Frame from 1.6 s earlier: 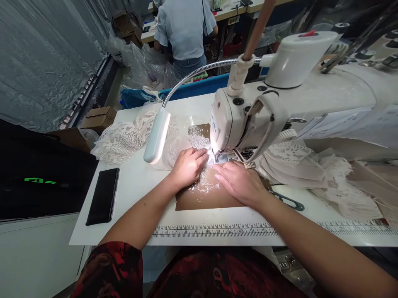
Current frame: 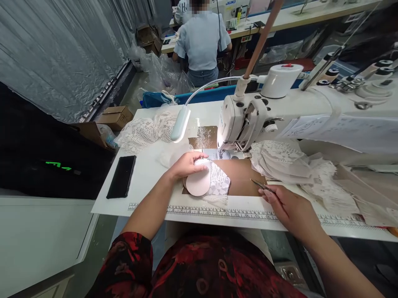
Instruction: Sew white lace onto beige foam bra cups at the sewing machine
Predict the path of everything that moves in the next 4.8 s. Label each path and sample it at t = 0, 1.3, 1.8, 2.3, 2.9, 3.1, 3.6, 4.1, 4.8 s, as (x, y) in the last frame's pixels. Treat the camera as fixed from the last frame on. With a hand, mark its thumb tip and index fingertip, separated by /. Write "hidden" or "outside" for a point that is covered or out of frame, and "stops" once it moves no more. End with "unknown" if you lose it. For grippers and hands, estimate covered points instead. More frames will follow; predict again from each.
foam bra cup with white lace: (205, 180) (207, 195) (209, 194) (210, 195) (210, 197) (210, 197) (213, 191) (216, 189) (232, 202)
foam bra cup with white lace: (176, 153) (176, 153) (176, 153) (176, 153) (176, 153) (176, 153) (176, 153) (181, 154) (195, 181)
metal thread snips: (264, 187) (218, 173) (219, 171) (217, 173) (216, 173) (218, 170) (224, 171) (230, 166) (217, 168)
left hand: (207, 168)/(208, 159) (214, 178)/(212, 179) (211, 176)/(209, 179) (214, 177)/(208, 181) (215, 179)/(206, 181) (215, 179)/(207, 181) (195, 173)/(195, 171) (193, 163)/(192, 158) (200, 161)/(198, 164)
right hand: (265, 192)/(260, 187) (213, 175)/(210, 167) (216, 175)/(213, 170) (215, 175)/(211, 175) (213, 174)/(212, 176) (211, 175)/(209, 168) (220, 175)/(223, 178) (223, 170)/(222, 164) (210, 174)/(208, 169)

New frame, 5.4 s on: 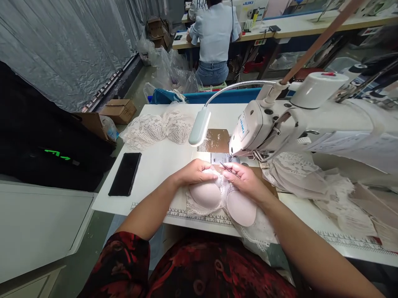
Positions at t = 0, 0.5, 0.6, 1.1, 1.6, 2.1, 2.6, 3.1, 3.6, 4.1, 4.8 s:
foam bra cup with white lace: (244, 209) (244, 212) (244, 213) (244, 213) (245, 217) (245, 217) (245, 218) (246, 218) (244, 217) (243, 210) (175, 122)
foam bra cup with white lace: (205, 195) (208, 194) (208, 194) (210, 196) (208, 192) (209, 190) (210, 193) (209, 195) (206, 200) (208, 196) (140, 123)
metal thread snips: (228, 169) (225, 176) (226, 176) (226, 174) (226, 172) (229, 168) (229, 175) (229, 175) (228, 172) (258, 201) (249, 193)
left hand: (219, 177)/(215, 179) (220, 180)/(220, 182) (221, 180)/(219, 183) (216, 185)/(218, 184) (212, 178)/(215, 170) (219, 176)/(217, 178) (221, 177)/(220, 178) (222, 179)/(215, 180) (221, 182)/(218, 181) (206, 191)/(208, 180) (138, 126)/(143, 122)
right hand: (225, 172)/(218, 167) (222, 178)/(219, 177) (221, 177)/(219, 178) (221, 176)/(221, 177) (220, 175)/(219, 177) (228, 170)/(221, 166) (223, 177)/(219, 174) (222, 179)/(221, 177) (226, 174)/(225, 175) (248, 201)/(255, 206) (183, 140)/(176, 129)

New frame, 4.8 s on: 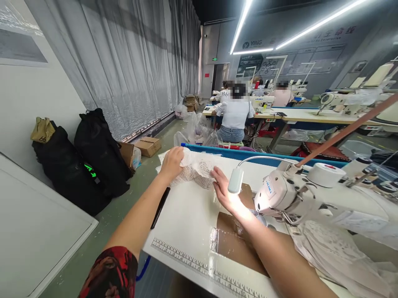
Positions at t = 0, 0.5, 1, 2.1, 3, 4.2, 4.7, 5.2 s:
metal thread snips: (282, 261) (273, 251) outside (344, 292) outside stops
foam bra cup with white lace: (330, 261) (330, 261) (346, 257) (298, 257) (257, 263) (193, 205) stops
foam bra cup with white lace: hidden hidden outside outside outside hidden (243, 286) (243, 275)
left hand: (181, 166)/(185, 164) (201, 189)/(200, 179) outside/(383, 297) (297, 277)/(309, 276) (230, 263)/(236, 259) (187, 218)/(196, 210) (267, 287)/(270, 284) outside/(269, 282)
right hand: (215, 186)/(209, 175) (279, 259)/(257, 242) outside outside/(335, 285) (284, 282)/(278, 279) unknown

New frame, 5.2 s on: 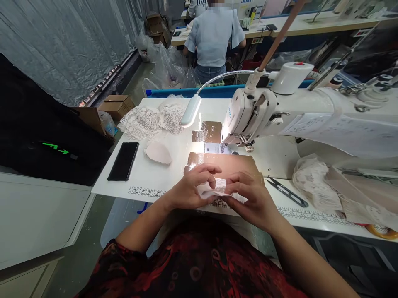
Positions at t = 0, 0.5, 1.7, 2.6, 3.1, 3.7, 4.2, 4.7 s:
foam bra cup with white lace: (215, 190) (223, 200) (211, 217) (204, 187) (215, 206) (208, 200) (210, 184) (209, 203)
left hand: (220, 199)/(217, 190) (220, 202)/(222, 199) (222, 221)/(229, 178) (200, 174)/(204, 167) (216, 201)/(208, 202) (194, 178)/(190, 185) (210, 206)/(208, 206) (209, 201)/(211, 188)
right hand: (224, 195)/(226, 196) (228, 199)/(228, 200) (222, 208)/(217, 208) (218, 203)/(217, 185) (215, 195)/(213, 193) (223, 196)/(224, 202) (230, 179)/(230, 182) (212, 196)/(213, 201)

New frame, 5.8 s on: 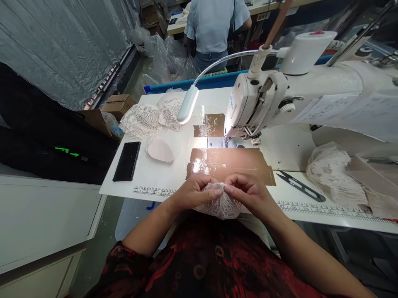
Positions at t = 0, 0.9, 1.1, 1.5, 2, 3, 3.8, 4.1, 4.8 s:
foam bra cup with white lace: (161, 151) (161, 151) (161, 151) (161, 151) (161, 151) (161, 156) (262, 168) (372, 181) (222, 197)
foam bra cup with white lace: (220, 201) (209, 155) (211, 157) (210, 155) (209, 149) (199, 151) (196, 151) (169, 148) (156, 142)
left hand: (223, 193)/(220, 193) (233, 161)/(230, 167) (229, 160)/(228, 164) (226, 151)/(231, 148) (222, 148)/(228, 144) (162, 159)/(164, 156) (204, 168)/(204, 158) (184, 167)/(180, 153) (205, 205)/(219, 171)
right hand: (224, 187)/(227, 192) (236, 159)/(228, 161) (235, 162)/(229, 162) (237, 156)/(227, 153) (236, 158)/(226, 153) (233, 154)/(226, 150) unknown

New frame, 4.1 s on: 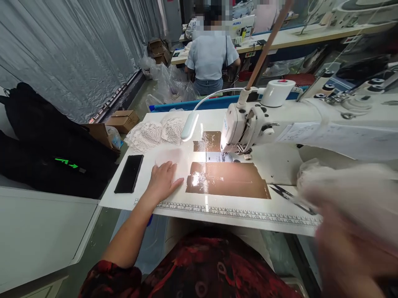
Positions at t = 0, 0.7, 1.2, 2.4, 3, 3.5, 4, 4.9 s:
foam bra cup with white lace: (351, 195) (219, 209) (218, 203) (224, 195) (214, 210) (219, 209) (188, 168) (211, 162)
foam bra cup with white lace: (171, 161) (160, 156) stops
left hand: (185, 179)/(181, 166) (205, 214)/(217, 183) (202, 208)/(209, 196) (194, 207)/(197, 201) (215, 206)/(214, 201) (216, 197)/(215, 200) (186, 154)/(182, 163) (223, 168)/(227, 165)
right hand: (264, 203)/(256, 198) (217, 204)/(216, 203) (223, 193)/(223, 180) (224, 193)/(231, 196) (217, 195)/(222, 203) (218, 192)/(221, 195) (243, 177)/(242, 180) (235, 172)/(224, 168)

